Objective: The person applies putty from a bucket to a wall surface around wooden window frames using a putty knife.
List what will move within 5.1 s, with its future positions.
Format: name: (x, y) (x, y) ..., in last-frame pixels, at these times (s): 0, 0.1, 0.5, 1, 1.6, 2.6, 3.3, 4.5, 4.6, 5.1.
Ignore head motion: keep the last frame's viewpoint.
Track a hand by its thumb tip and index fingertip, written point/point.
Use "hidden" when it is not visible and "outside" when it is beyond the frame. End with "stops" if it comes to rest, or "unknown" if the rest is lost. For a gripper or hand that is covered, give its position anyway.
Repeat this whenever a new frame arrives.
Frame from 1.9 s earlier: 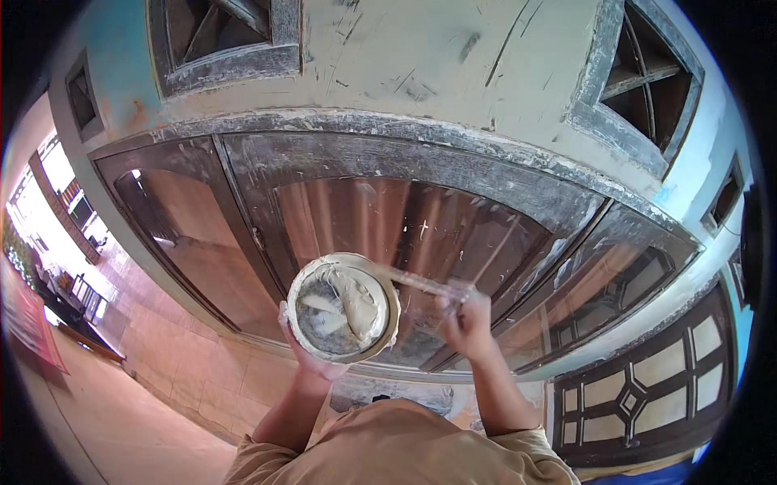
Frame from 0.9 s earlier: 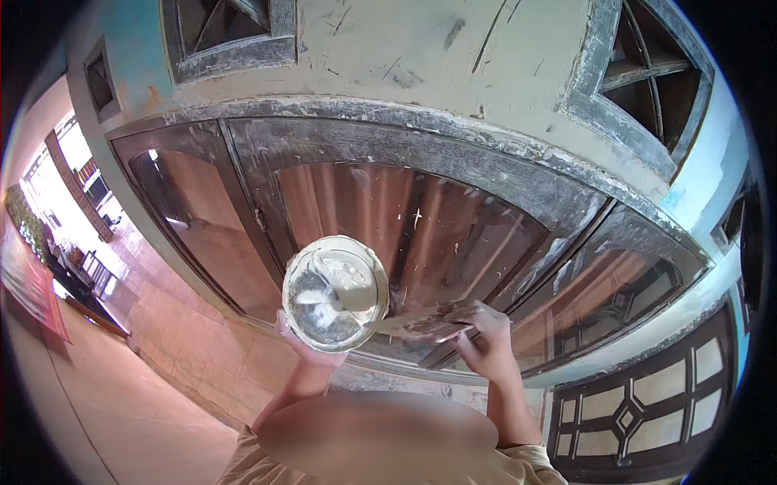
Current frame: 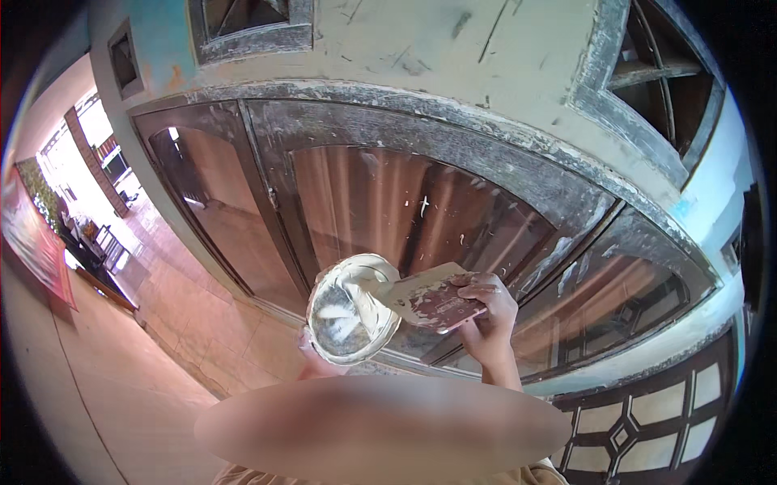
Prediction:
small round putty bucket: (353, 309) (345, 308) (302, 290) (302, 267) (293, 259) (290, 261) (289, 262) (294, 246) (293, 247) (312, 256)
flat red putty scraper: (431, 298) (424, 292) (394, 283) (393, 256) (407, 107) outside hidden hidden hidden hidden
left hand: (288, 327)/(336, 295) (282, 325)/(326, 289) (246, 304)/(275, 270) (244, 274)/(277, 245) (242, 261)/(275, 235) (243, 266)/(272, 241) (242, 271)/(269, 246) (248, 272)/(262, 234) (246, 272)/(261, 235) (259, 260)/(291, 236)
right hand: (450, 311)/(460, 292) (446, 306)/(455, 287) (415, 299)/(419, 282) (412, 270)/(410, 250) (434, 117)/(438, 105) outside unknown

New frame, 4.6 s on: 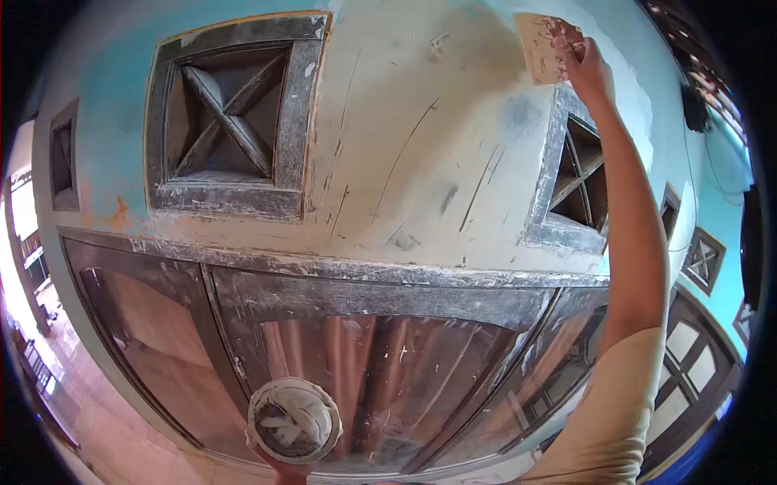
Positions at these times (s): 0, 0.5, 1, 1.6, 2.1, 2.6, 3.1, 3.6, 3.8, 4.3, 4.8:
small round putty bucket: (294, 421) (306, 422) (313, 412) (327, 408) (314, 413) (322, 414) (329, 415) (332, 416) (334, 419) (337, 420) (338, 427)
flat red putty scraper: (548, 47) (543, 44) (539, 117) (505, 171) (490, 157) (468, 204) (546, 67) (507, 104) (536, 69) (537, 69) (429, 268)
left hand: (255, 454)/(252, 413) (253, 436)/(276, 406) (259, 427)/(282, 397) (281, 412)/(307, 385) (279, 426)/(290, 390) unknown
right hand: (547, 42)/(564, 44) (550, 23)/(560, 22) (556, 135)/(551, 115) (536, 188)/(531, 174) (531, 149)/(530, 132) (497, 188)/(498, 171) (564, 60)/(572, 45) (538, 109)/(540, 93) (560, 62)/(563, 44) (554, 51)/(553, 36) (460, 268)/(443, 250)

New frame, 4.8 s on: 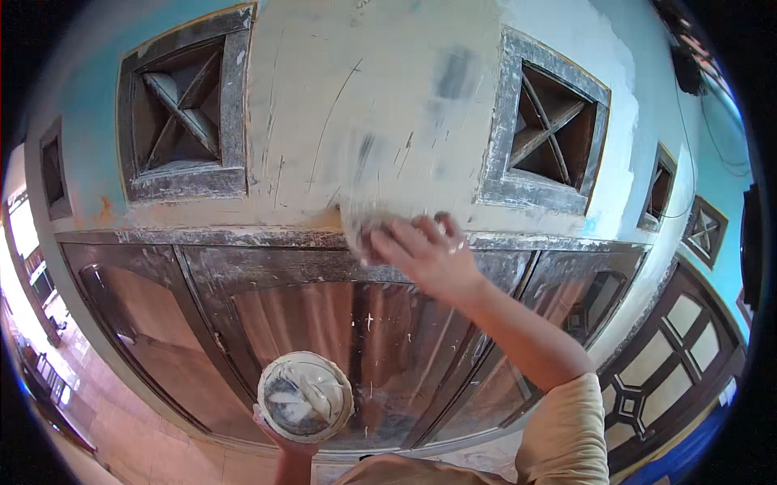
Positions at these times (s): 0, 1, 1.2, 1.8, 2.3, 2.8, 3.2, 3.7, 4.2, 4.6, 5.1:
small round putty bucket: (305, 396) (282, 405) (266, 411) (247, 407) (252, 398) (250, 392) (255, 393) (261, 390) (270, 382) (285, 377) (313, 383)
flat red putty scraper: (374, 230) (357, 105) (287, 250) (273, 222) (325, 217) (391, 223) (395, 242) (466, 71) (433, 315) (367, 345) (388, 373)
left hand: (249, 409)/(273, 375) (231, 426)/(251, 390) (221, 428)/(238, 393) (208, 418)/(221, 390) (217, 413)/(228, 384) (205, 404)/(227, 372) (208, 401)/(231, 370) (220, 408)/(234, 373) (222, 380)/(253, 357) (233, 376)/(266, 355) (260, 385)/(291, 362)
right hand: (409, 229)/(386, 211) (385, 141)/(357, 116) (311, 257)/(288, 236) (308, 232)/(278, 213) (355, 234)/(326, 208) (416, 242)/(392, 215) (419, 256)/(402, 234) (481, 101)/(465, 73) (427, 336)/(432, 315) (374, 360)/(374, 339) (391, 385)/(382, 371)

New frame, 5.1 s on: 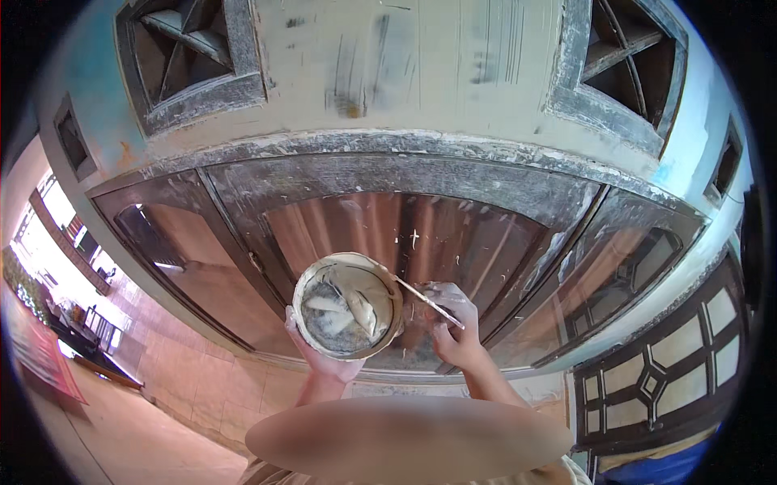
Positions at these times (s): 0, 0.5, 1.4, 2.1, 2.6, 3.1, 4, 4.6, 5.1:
small round putty bucket: (347, 306) (352, 320) (388, 362) (375, 352) (371, 344) (354, 349) (365, 347) (370, 337) (374, 340)
flat red putty scraper: (430, 302) (458, 304) (455, 327) (460, 336) (455, 337) (465, 322) (450, 333) (469, 332) (457, 339)
left hand: (290, 308)/(325, 282) (289, 335)/(318, 298) (320, 395)/(355, 338) (310, 365)/(344, 326) (311, 354)/(344, 322) (302, 357)/(333, 326) (303, 359)/(335, 323) (307, 354)/(338, 315) (312, 374)/(334, 321)
right hand: (431, 316)/(423, 299) (469, 310)/(469, 296) (475, 321)/(469, 300) (477, 329)/(470, 312) (480, 355)/(467, 340) (481, 327)/(475, 320) (467, 336)/(458, 330) (486, 329)/(478, 318) (485, 332)/(479, 321)

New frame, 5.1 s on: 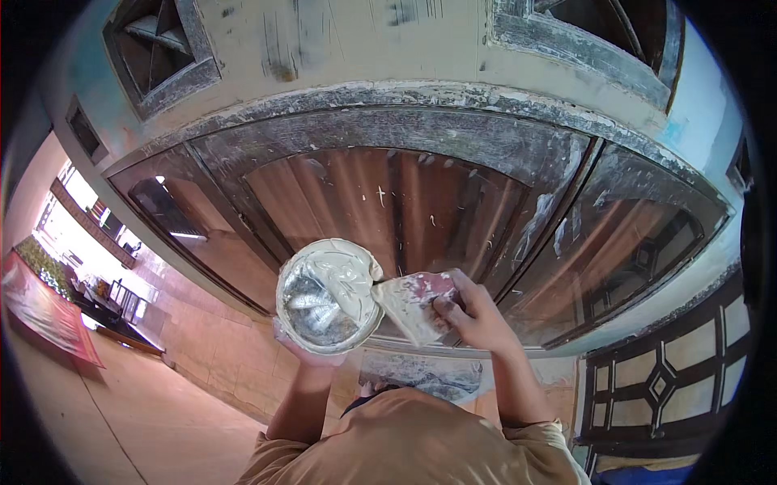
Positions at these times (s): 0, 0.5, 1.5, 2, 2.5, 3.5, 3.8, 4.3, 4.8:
small round putty bucket: (330, 296) (337, 299) (345, 307) hidden hidden (368, 328) (364, 329) (347, 320) (301, 303)
flat red putty scraper: (415, 303) (431, 304) (411, 306) (410, 290) (410, 286) (380, 309) (371, 322) (341, 305) (305, 287)
left hand: (265, 323)/(294, 275) (276, 338)/(312, 275) (360, 295)/(354, 274) unknown
right hand: (446, 300)/(441, 287) (455, 297)/(448, 278) (433, 295)/(427, 273) (434, 282)/(432, 251) (436, 288)/(433, 251) (418, 329)/(387, 311) (418, 341)/(385, 325) (386, 328)/(346, 302) (344, 300)/(314, 275)

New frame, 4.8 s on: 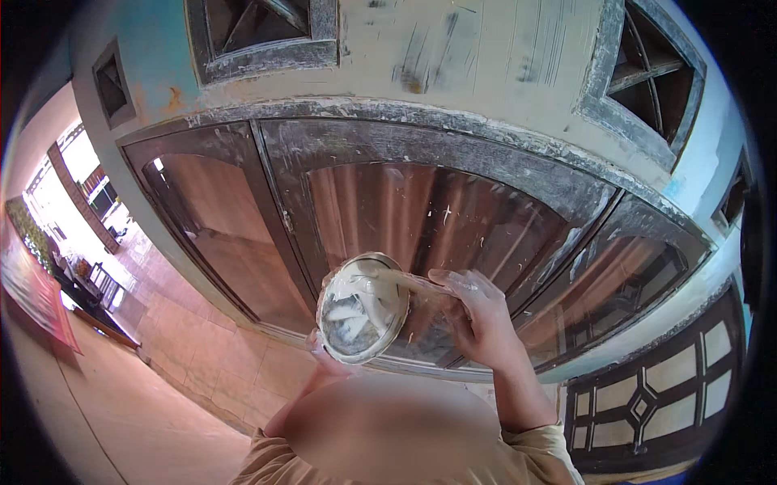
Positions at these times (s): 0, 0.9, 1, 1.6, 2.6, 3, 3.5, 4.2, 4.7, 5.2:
small round putty bucket: (363, 308) (348, 298) (345, 301) hidden hidden hidden (352, 305) (345, 291) (345, 274) (333, 264)
flat red putty scraper: (415, 286) (415, 308) (413, 312) (407, 316) (411, 301) (410, 303) (435, 281) (453, 268) (549, 83) hidden
right hand: (448, 300)/(434, 274) (444, 299)/(441, 273) (439, 305)/(435, 279) (432, 303)/(425, 272) (441, 316)/(436, 269) (442, 305)/(448, 264) (459, 278)/(456, 266) (476, 269)/(472, 255) (588, 124)/(573, 77) unknown

